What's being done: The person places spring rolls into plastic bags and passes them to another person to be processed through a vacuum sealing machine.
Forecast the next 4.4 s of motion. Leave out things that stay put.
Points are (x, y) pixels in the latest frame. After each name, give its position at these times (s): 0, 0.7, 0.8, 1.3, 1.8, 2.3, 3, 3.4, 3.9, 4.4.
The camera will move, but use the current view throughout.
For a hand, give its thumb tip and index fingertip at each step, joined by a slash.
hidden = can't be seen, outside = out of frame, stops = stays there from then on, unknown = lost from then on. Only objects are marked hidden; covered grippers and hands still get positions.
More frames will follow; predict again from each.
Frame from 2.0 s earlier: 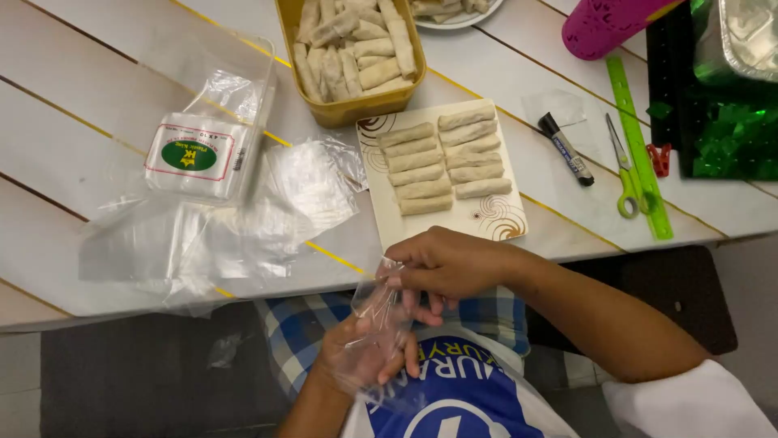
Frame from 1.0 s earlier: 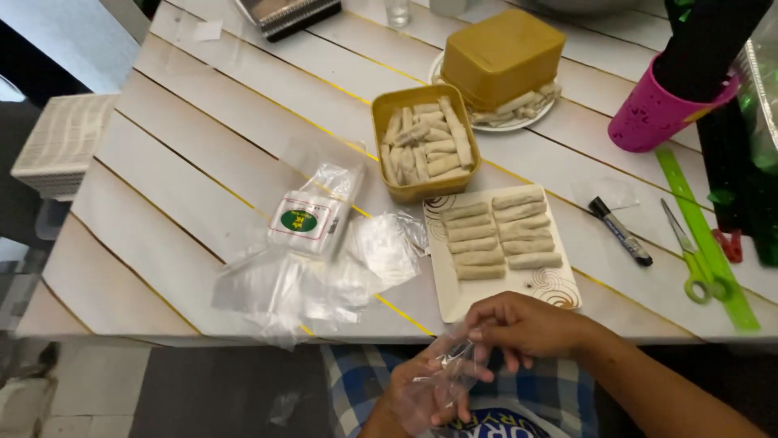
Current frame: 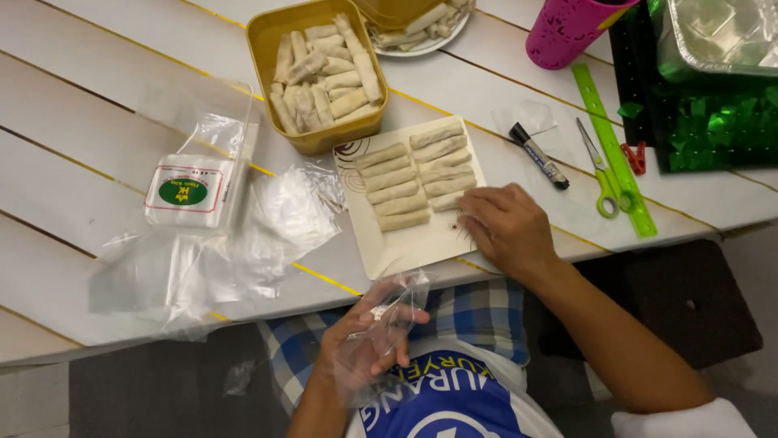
clear plastic bag: (382, 331) (376, 331) (377, 329) (378, 329) (376, 331) (374, 326) (371, 319) (369, 316) (371, 302) (368, 309)
spring roll: (453, 200) (446, 209) (446, 205) (435, 224) (420, 243) (414, 243) (405, 252) (401, 250) (404, 241) (387, 242)
left hand: (372, 318)/(405, 285) (365, 319)/(397, 281) (366, 318)/(398, 281) (368, 317)/(402, 279) (368, 316)/(401, 277) (369, 321)/(404, 278) (365, 314)/(394, 273) (360, 303)/(391, 266) (356, 297)/(357, 247) (365, 275)/(369, 231)
right hand: (459, 214)/(459, 202) (450, 213)/(461, 211) (450, 213)/(454, 201) (436, 227)/(443, 214) (424, 244)/(424, 234) (416, 242)/(418, 234) (409, 254)/(411, 246) (405, 260)/(400, 237) (395, 261)/(395, 226) (378, 264)/(374, 228)

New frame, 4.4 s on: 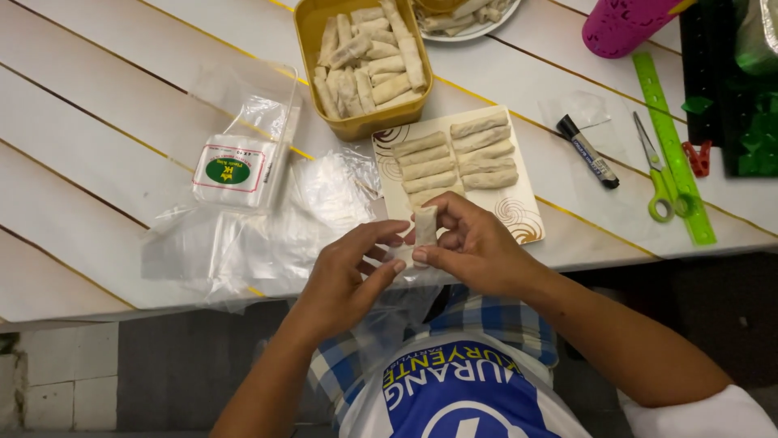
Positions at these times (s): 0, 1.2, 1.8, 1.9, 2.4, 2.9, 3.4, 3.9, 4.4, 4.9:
clear plastic bag: (404, 298) (414, 303) (372, 318) (368, 320) (369, 323) (378, 324) (380, 326) (378, 325) (380, 311) (378, 305)
spring roll: (425, 234) (426, 241) (416, 258) (416, 260) (414, 273) (411, 279) (415, 277) (412, 275) (412, 267) (408, 269)
left hand: (403, 265)/(409, 222) (397, 268)/(402, 263) (391, 261)/(395, 258) (388, 262)/(393, 258) (384, 263)/(386, 258) (386, 264)/(389, 253) (379, 265)/(384, 244) (377, 259)/(378, 240) (385, 262)/(386, 266) (376, 253)/(383, 261)
right hand: (416, 255)/(414, 219) (415, 259)/(416, 226) (418, 257)/(408, 242) (417, 261)/(408, 248) (420, 269)/(414, 269) (411, 289)/(409, 279) (409, 275)/(403, 264) (405, 282)/(400, 268) (397, 270)/(393, 254) (401, 269)/(394, 255)

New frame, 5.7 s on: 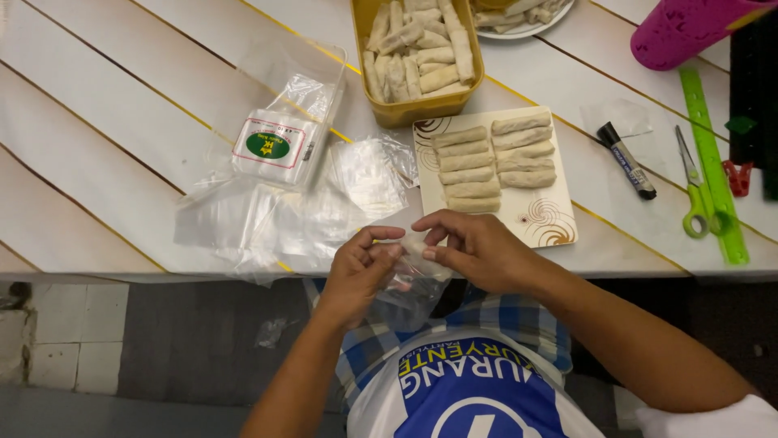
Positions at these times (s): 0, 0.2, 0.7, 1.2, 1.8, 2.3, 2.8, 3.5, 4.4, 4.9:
clear plastic bag: (411, 290) (413, 293) (412, 296) (421, 286) (428, 285) (414, 271) (432, 259) (433, 260) (433, 262) (434, 268)
spring roll: (425, 255) (420, 257) (413, 262) (416, 260) (424, 258) (423, 230) (440, 235) (448, 235) (445, 242) (447, 249)
left hand: (398, 248)/(403, 235) (400, 257)/(399, 235) (400, 260)/(398, 240) (398, 256)/(397, 251) (415, 259)/(412, 241) (417, 222)/(415, 208) (422, 221)/(422, 214) (426, 208)/(427, 204) (429, 208)/(430, 206) (430, 212)/(434, 208)
right hand: (427, 253)/(416, 230) (422, 253)/(415, 232) (413, 253)/(409, 233) (411, 248)/(409, 239) (424, 257)/(422, 239) (433, 221)/(433, 219) (444, 218)/(444, 216) (448, 219)/(451, 218) (446, 230)/(438, 225) (441, 239)/(434, 234)

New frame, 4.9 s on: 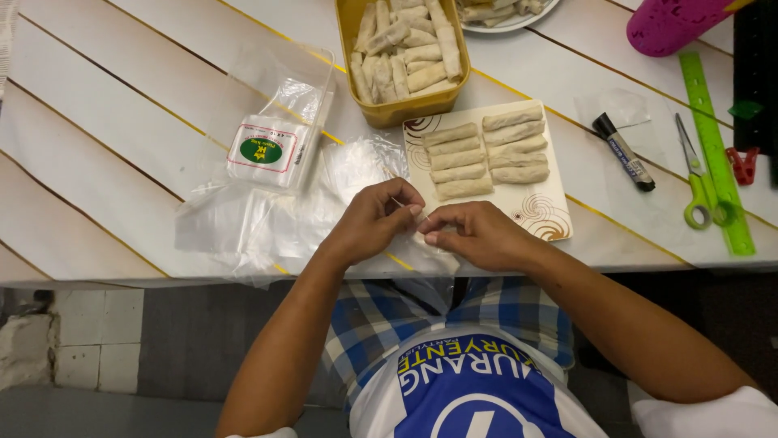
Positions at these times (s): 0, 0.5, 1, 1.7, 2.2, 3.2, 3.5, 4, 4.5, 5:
clear plastic bag: (423, 268) (418, 274) (426, 277) (417, 278) (411, 301) (411, 296) (416, 306) (415, 291) stops
spring roll: (435, 248) (434, 248) (434, 248) (426, 257) (409, 275) (417, 267) (422, 269) (424, 253) stops
left hand: (417, 212)/(421, 208) (411, 225)/(411, 224) (410, 224)/(411, 230) (373, 223)/(412, 231) (351, 267)/(439, 278) (344, 268)/(416, 255) (337, 271)/(422, 260) (415, 295)/(431, 258) (406, 288)/(422, 252) (407, 288)/(420, 242)
right hand: (428, 238)/(422, 234) (425, 226)/(413, 230) (424, 228)/(418, 230) (415, 226)/(409, 236) (393, 251)/(387, 247) (404, 242)/(396, 241) (402, 236)/(394, 235) (402, 218)/(399, 225) (411, 229)/(411, 221) (408, 225)/(405, 228)

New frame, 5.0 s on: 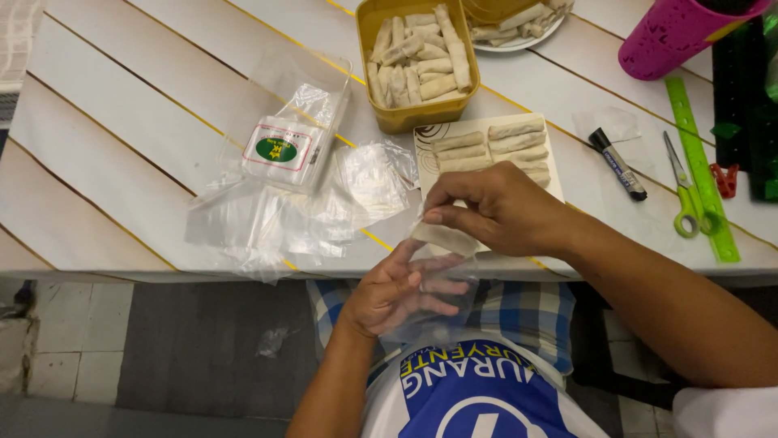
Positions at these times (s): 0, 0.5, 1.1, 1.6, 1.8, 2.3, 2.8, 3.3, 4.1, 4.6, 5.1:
spring roll: (444, 238) (442, 247) (447, 254) (446, 244) (445, 251) (434, 271) (422, 271) (423, 271) (425, 278) stops
spring roll: (535, 176) (535, 176) (535, 176) (535, 176) (535, 176) (535, 176) (535, 176) (542, 171) (538, 182) (543, 188) (523, 196)
left hand: (420, 279)/(432, 236) (412, 279)/(419, 245) (416, 277)/(430, 245) (420, 270)/(436, 238) (428, 265)/(445, 238) (418, 263)/(433, 255) (408, 266)/(417, 259) (408, 264)/(420, 257) (411, 273)/(424, 265) stops
right hand: (429, 212)/(426, 215) (429, 216)/(423, 217) (439, 199)/(435, 203) (427, 209)/(423, 212) (430, 204)/(428, 206) (460, 200)/(452, 198) (580, 166)/(578, 152) (530, 185)/(531, 170) (529, 200)/(533, 183) (534, 207)/(538, 190) (520, 208)/(508, 195)

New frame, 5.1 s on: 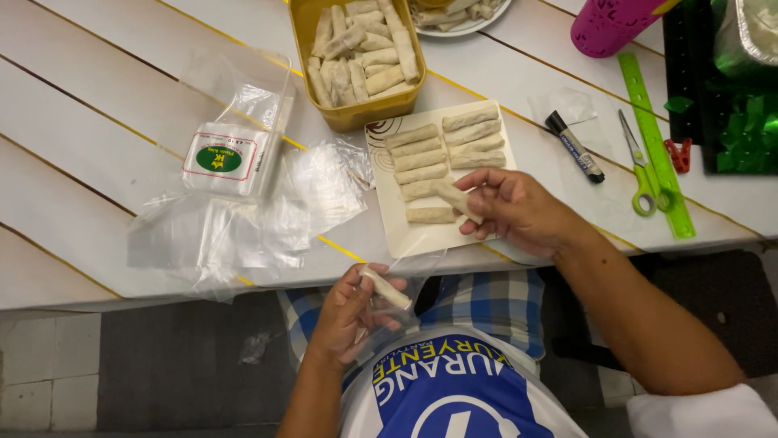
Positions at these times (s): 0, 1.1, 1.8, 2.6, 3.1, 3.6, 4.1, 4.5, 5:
spring roll: (385, 287) (389, 296) (394, 290) (398, 290) (399, 297) (402, 301) (396, 299) (386, 293) (395, 292)
spring roll: (457, 200) (428, 240) (409, 243) (404, 249) (398, 255) (386, 271) (386, 267) (374, 264) (373, 270)
left hand: (371, 280)/(386, 272) (371, 279)/(392, 276) (380, 278)/(395, 274) (384, 285)/(398, 273) (383, 287)/(390, 269) (388, 274)/(392, 255) (375, 267)/(381, 254) (360, 265)/(366, 254) (381, 271)/(381, 257)
right hand: (470, 204)/(459, 189) (442, 246)/(428, 235) (418, 243)/(433, 242) (420, 250)/(420, 250) (419, 249)/(420, 248) (412, 272)/(410, 271) (433, 280)/(409, 232) (418, 282)/(410, 253) (387, 263)/(388, 257)

